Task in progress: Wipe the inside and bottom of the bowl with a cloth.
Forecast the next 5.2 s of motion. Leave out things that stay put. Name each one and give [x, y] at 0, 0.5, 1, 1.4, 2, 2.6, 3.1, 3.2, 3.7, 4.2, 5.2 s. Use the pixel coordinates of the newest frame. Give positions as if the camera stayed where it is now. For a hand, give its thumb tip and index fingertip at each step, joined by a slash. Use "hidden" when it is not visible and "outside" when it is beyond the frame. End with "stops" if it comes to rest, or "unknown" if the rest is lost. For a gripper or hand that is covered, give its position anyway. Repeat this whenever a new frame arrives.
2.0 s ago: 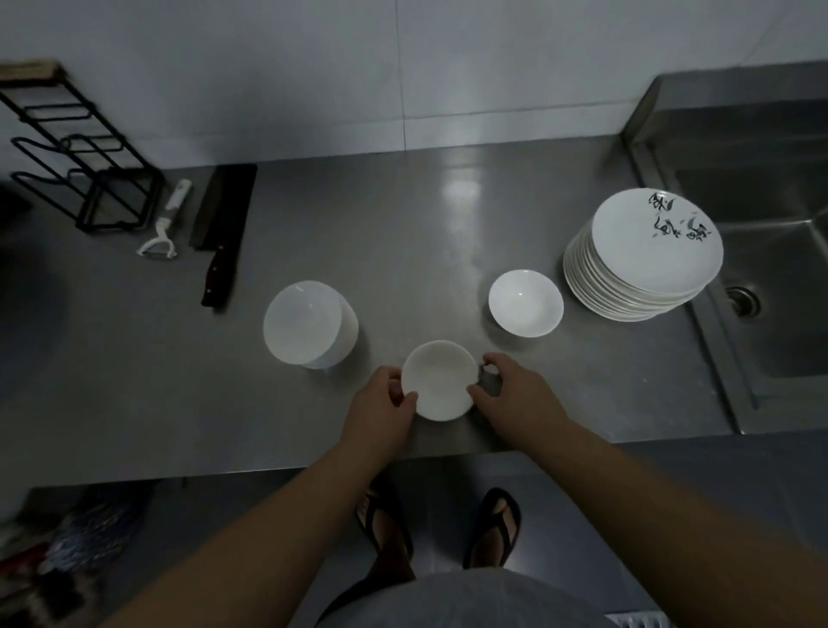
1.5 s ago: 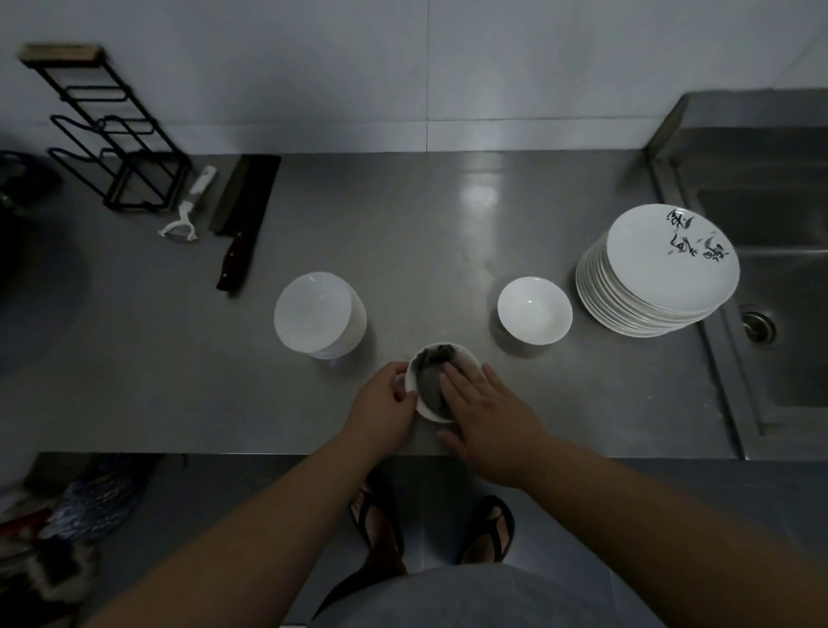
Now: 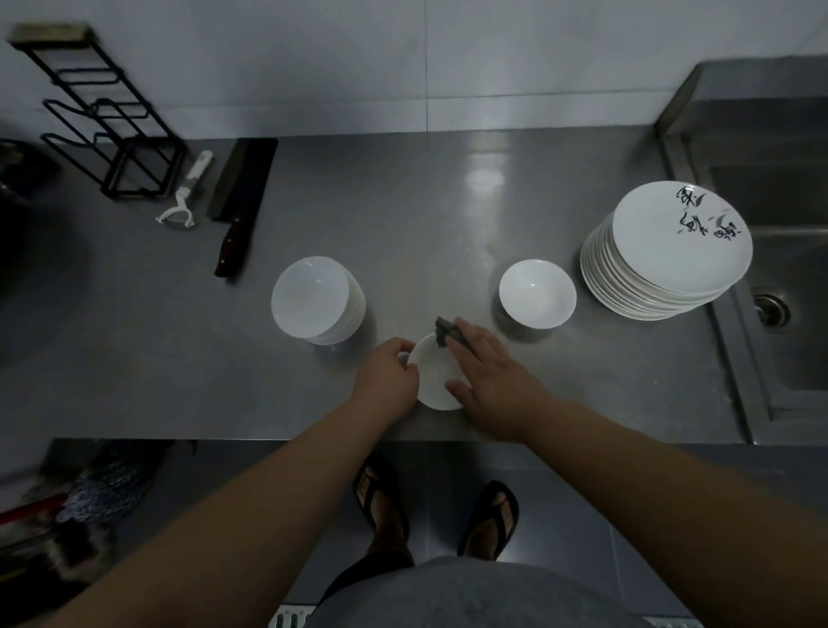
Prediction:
small white bowl: [440, 372] [447, 362] [446, 361] [444, 356] [427, 337] [473, 236] [502, 178] [494, 173] [473, 133] [469, 130] [533, 164]
gray cloth: [452, 334] [467, 336] [480, 351] [476, 360] [470, 378] [530, 309] [606, 149] [616, 132] [590, 82] [520, 107] [636, 192]
left hand: [415, 364]/[423, 355] [425, 352]/[417, 343] [434, 376]/[419, 369] [424, 378]/[416, 368] [403, 351]/[397, 351] [423, 214]/[415, 220] [425, 172]/[439, 160] [424, 172]/[448, 155] [416, 136]/[438, 110] [441, 133]/[483, 102] [488, 135]/[523, 107]
right hand: [448, 380]/[453, 336] [461, 358]/[470, 315] [460, 366]/[487, 358] [460, 362]/[484, 368] [453, 381]/[471, 385] [546, 197]/[494, 270] [569, 140]/[572, 114] [575, 137]/[590, 94] [578, 128]/[602, 30] [508, 145]/[538, 24] outside

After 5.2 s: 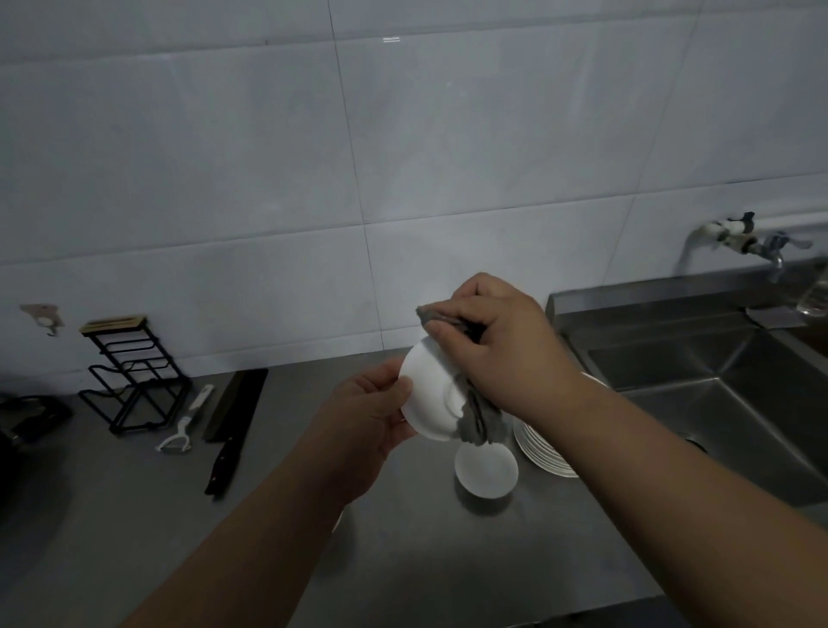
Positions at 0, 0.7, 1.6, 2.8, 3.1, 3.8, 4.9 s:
small white bowl: [435, 390] [426, 356] [413, 325] [490, 469] [505, 480] [486, 461] [487, 463]
small white bowl: [288, 485] [288, 485] [288, 485] [288, 485] [288, 485] [288, 485] [258, 483]
gray cloth: [476, 404] [448, 421] hidden [562, 535] [565, 519] [528, 516] [334, 487]
left hand: [408, 380]/[424, 363] [392, 360]/[405, 338] [411, 339]/[438, 335] [457, 458]/[462, 460] [469, 460]/[474, 463] [475, 463]/[462, 447] [268, 517]/[262, 502]
right hand: [435, 320]/[426, 309] [458, 364]/[455, 318] [410, 412]/[422, 335] [530, 444]/[527, 484] [539, 447]/[542, 477] [508, 462]/[510, 451] [320, 491]/[328, 468]

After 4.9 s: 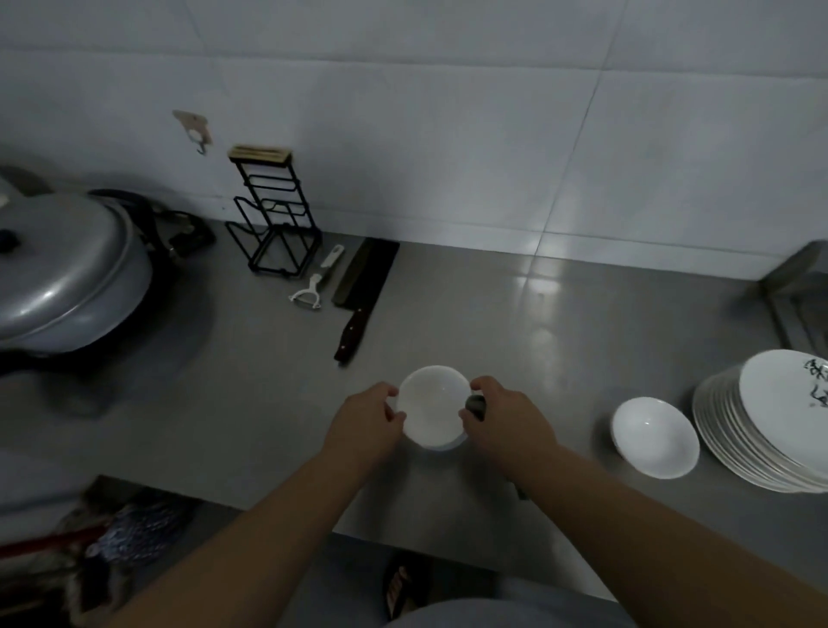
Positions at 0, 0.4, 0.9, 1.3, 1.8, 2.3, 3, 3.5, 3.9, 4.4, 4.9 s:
small white bowl: [433, 405] [433, 403] [535, 447] [568, 503] [574, 506] [568, 496] [565, 501] [567, 497] [559, 495] [554, 516] [558, 489]
gray cloth: [477, 408] [473, 403] [589, 456] [620, 542] [606, 518] [574, 485] [576, 505] [580, 492] [574, 476] [558, 475] [577, 482]
left hand: [403, 414]/[397, 395] [408, 413]/[395, 397] [508, 451]/[496, 428] [527, 498]/[524, 488] [547, 505]/[538, 491] [546, 515]/[537, 501] [524, 497]/[528, 490] [538, 502]/[528, 493] [528, 467]/[531, 464] [532, 484]/[537, 478] [534, 495]/[533, 477]
right hand: [464, 408]/[472, 384] [464, 407]/[468, 380] [569, 455]/[572, 433] [611, 505]/[610, 511] [598, 476]/[610, 473] [558, 557]/[552, 497] [563, 577]/[556, 518] [562, 553]/[563, 501] [569, 560]/[564, 491] [568, 557]/[555, 491] [580, 520]/[582, 503]

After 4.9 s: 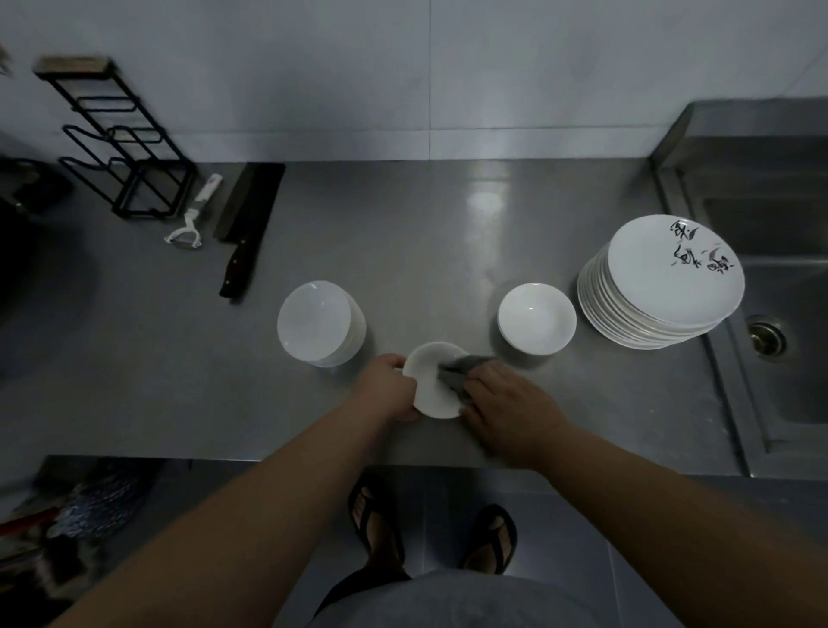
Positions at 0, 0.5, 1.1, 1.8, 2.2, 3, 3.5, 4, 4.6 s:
small white bowl: [437, 379] [450, 329] [488, 163] [465, 133] [464, 117] [481, 144] [480, 93] [464, 51] [489, 194]
gray cloth: [462, 372] [497, 388] [521, 242] [534, 89] [540, 109] [570, 199] [558, 151] outside [524, 189]
left hand: [418, 390]/[420, 374] [421, 330]/[417, 311] [436, 173]/[442, 175] [428, 92]/[464, 63] [413, 73]/[452, 47] [443, 64]/[478, 42] [425, 51]/[469, 3] [476, 37]/[542, 43] [479, 127]/[532, 126]
right hand: [463, 405]/[470, 391] [490, 327]/[496, 346] [566, 144]/[553, 180] [559, 151]/outside [522, 167]/[562, 34] [565, 10]/outside [614, 9]/outside [466, 221]/[518, 74] [574, 55]/[509, 49]

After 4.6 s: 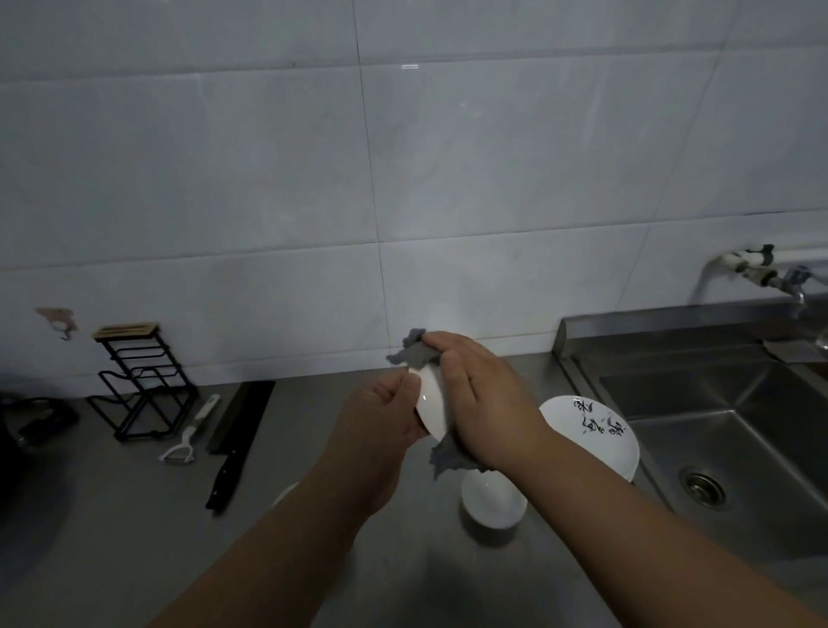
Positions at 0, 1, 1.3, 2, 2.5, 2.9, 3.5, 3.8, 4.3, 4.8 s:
small white bowl: [432, 400] [481, 523] [501, 505] [493, 490] stops
small white bowl: [285, 495] [285, 495] [285, 495] [285, 495] [285, 495] [295, 518] [293, 510] [334, 523] [417, 587] [410, 589]
gray cloth: [441, 408] [527, 597] [539, 564] [538, 529] [457, 496] [356, 553] [342, 563] [387, 584] outside [418, 571]
left hand: [413, 378]/[440, 375] [445, 500]/[447, 511] [470, 488]/[472, 488] [478, 493]/[469, 475] [365, 478]/[355, 460] [270, 534]/[260, 521] [274, 522]/[263, 511] [315, 540]/[304, 510] [394, 604]/[387, 576] [401, 600]/[401, 583]
right hand: [448, 352]/[423, 341] [523, 499]/[506, 536] [532, 507]/[535, 510] [521, 493]/[526, 487] [427, 462]/[434, 455] [320, 516]/[332, 496] [331, 511]/[335, 492] [374, 526]/[379, 507] [454, 590]/[461, 570] [427, 627]/[425, 586]

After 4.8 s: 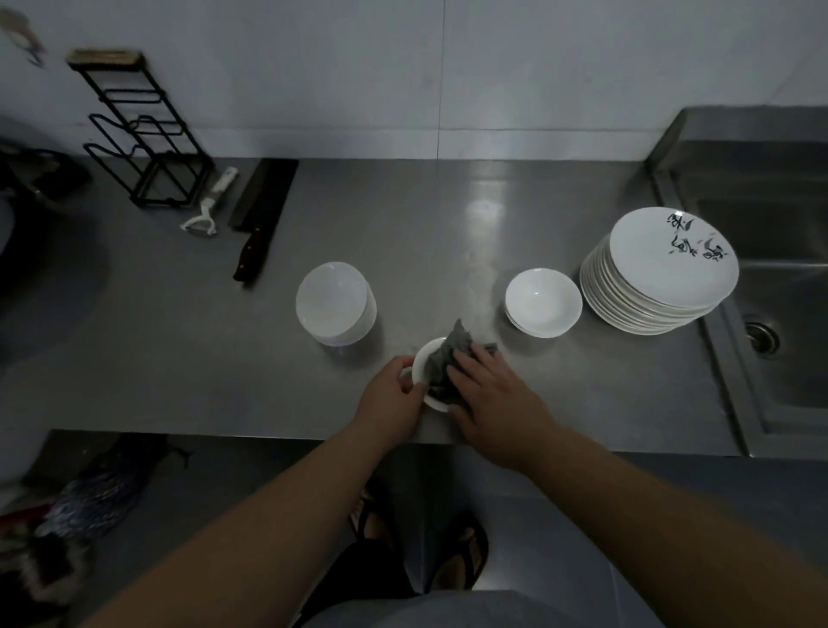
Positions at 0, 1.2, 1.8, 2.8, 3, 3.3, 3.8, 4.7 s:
small white bowl: [440, 374] [442, 372] [444, 381] [443, 366] [440, 346] [432, 280] [424, 193] [492, 46]
gray cloth: [449, 361] [465, 361] [468, 364] [465, 373] [470, 363] [482, 334] [459, 235] [569, 33]
left hand: [429, 382]/[430, 369] [426, 373]/[415, 365] [435, 398]/[427, 387] [423, 381]/[427, 358] [413, 351]/[416, 332] [393, 278]/[397, 255] [381, 174]/[394, 158] [465, 25]/[491, 10]
right hand: [453, 406]/[453, 375] [440, 424]/[450, 370] [446, 427]/[456, 384] [452, 401]/[467, 378] [457, 362]/[481, 373] [469, 269]/[477, 298] [486, 165]/[475, 217] [601, 24]/outside

